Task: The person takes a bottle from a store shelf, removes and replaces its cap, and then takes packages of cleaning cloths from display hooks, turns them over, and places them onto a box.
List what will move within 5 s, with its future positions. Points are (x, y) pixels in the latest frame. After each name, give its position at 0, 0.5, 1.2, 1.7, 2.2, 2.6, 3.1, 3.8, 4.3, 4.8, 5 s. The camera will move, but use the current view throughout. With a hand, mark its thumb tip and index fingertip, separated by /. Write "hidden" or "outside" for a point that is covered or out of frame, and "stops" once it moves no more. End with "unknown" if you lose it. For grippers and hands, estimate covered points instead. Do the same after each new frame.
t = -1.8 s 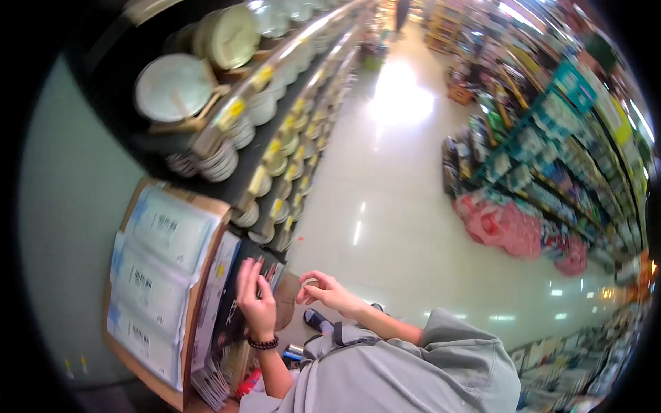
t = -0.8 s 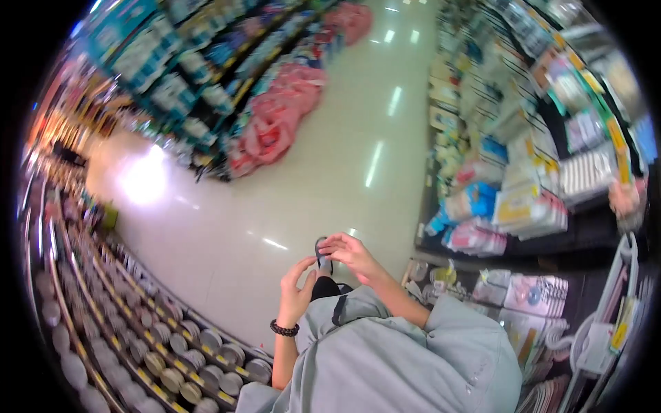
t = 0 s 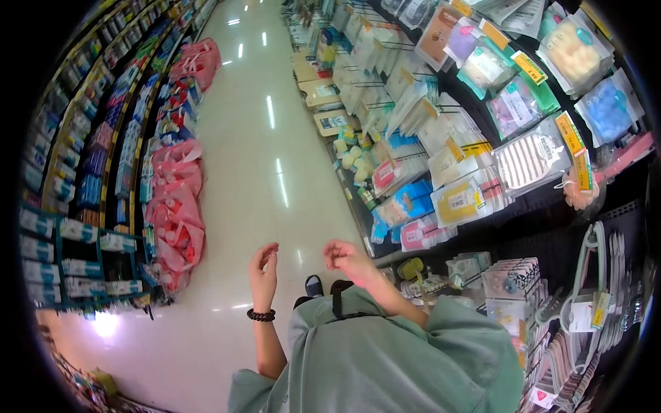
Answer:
white cleaning cloth package with blue top: (405, 76) (405, 76) (405, 76) (405, 76) (399, 81) (394, 76) (356, 76) (354, 150) (373, 222) (347, 273) (352, 301)
left hand: (274, 254)/(276, 246) (298, 186)/(300, 182) (348, 90)/(351, 90) (371, 66)/(376, 64) (399, 64)/(398, 58) (391, 67)/(395, 65) (352, 62)/(356, 61) (348, 126)/(371, 129) (357, 202)/(388, 215) (342, 265)/(378, 277) (352, 299)/(382, 308)
right hand: (333, 266)/(324, 256) (314, 176)/(311, 174) (368, 87)/(365, 86) (394, 75)/(402, 81) (410, 73)/(416, 77) (399, 69)/(403, 71) (358, 70)/(366, 74) (330, 128)/(334, 136) (353, 189)/(361, 201) (333, 226)/(338, 263) (343, 259)/(342, 294)

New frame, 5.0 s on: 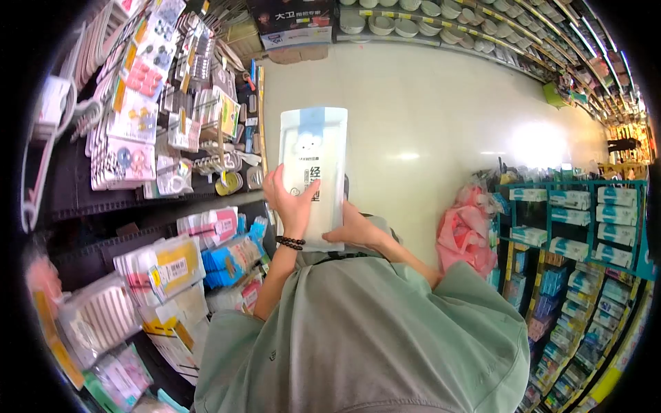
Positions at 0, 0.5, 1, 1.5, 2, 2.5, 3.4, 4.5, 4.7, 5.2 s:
white cleaning cloth package with blue top: (313, 178) (300, 81) (276, 14) outside outside outside outside hidden hidden hidden
left hand: (316, 184)/(281, 166) (288, 91)/(271, 89) (273, 25)/(260, 28) outside outside outside outside outside (351, 32)/(357, 39) (368, 151)/(368, 165)
right hand: (325, 238)/(326, 191) (338, 137)/(345, 113) (338, 37)/(337, 19) outside outside outside outside (364, 15)/(374, 21) (349, 52)/(357, 61) (334, 157)/(339, 165)

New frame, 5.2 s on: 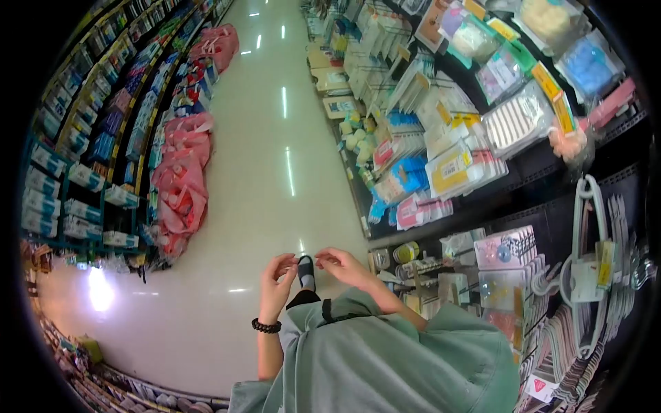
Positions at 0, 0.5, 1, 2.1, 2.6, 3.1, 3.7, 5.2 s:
white cleaning cloth package with blue top: hidden (401, 59) (401, 59) (385, 60) (359, 50) (337, 61) (339, 114) (380, 384)
left hand: (294, 266)/(293, 255) (293, 172)/(294, 165) (340, 97)/(341, 95) (378, 49)/(379, 49) (357, 36)/(359, 39) (338, 45)/(340, 49) (342, 93)/(347, 99) (392, 388)/(397, 387)
right hand: (321, 262)/(315, 257) (317, 176)/(312, 174) (352, 83)/(348, 83) (394, 43)/(394, 47) (353, 44)/(359, 48) (301, 59)/(313, 67) (288, 103)/(297, 116) (330, 379)/(339, 377)

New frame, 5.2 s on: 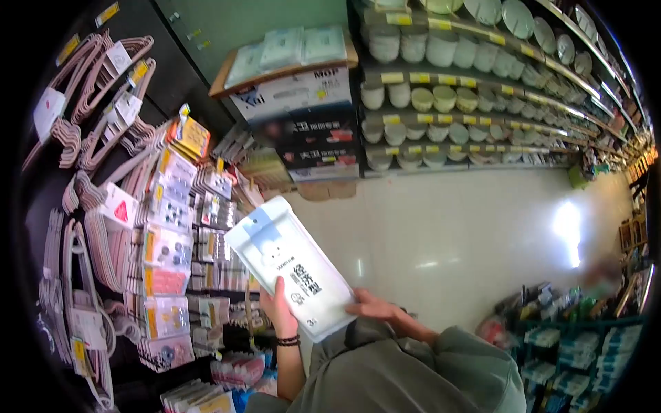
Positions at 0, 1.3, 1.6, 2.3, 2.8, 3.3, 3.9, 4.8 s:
white cleaning cloth package with blue top: (292, 269) (274, 65) (275, 38) (280, 47) (278, 48) (278, 48) hidden hidden
left hand: (279, 280)/(274, 271) (260, 63)/(252, 58) (261, 36)/(254, 34) (265, 46)/(263, 45) (253, 73)/(249, 69) (278, 240)/(271, 242) (326, 375)/(323, 379) outside
right hand: (346, 309)/(336, 295) (296, 81)/(296, 79) (296, 51)/(294, 48) (296, 52)/(297, 40) (286, 71)/(279, 69) (265, 214)/(258, 221) (287, 379)/(284, 389) outside

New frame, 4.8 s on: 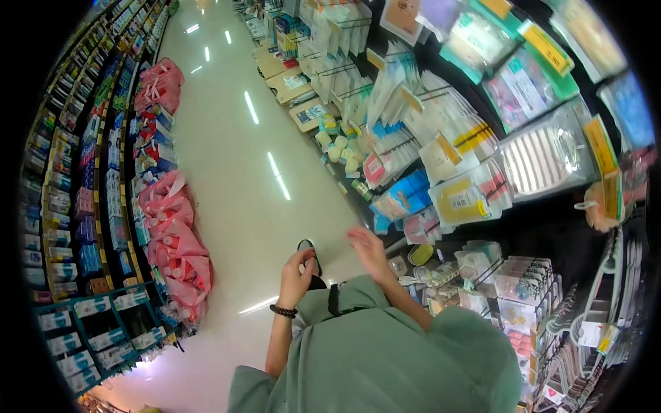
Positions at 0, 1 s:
left hand: (311, 259)/(311, 249) (307, 111)/(311, 104)
right hand: (353, 241)/(350, 230) (375, 107)/(389, 110)

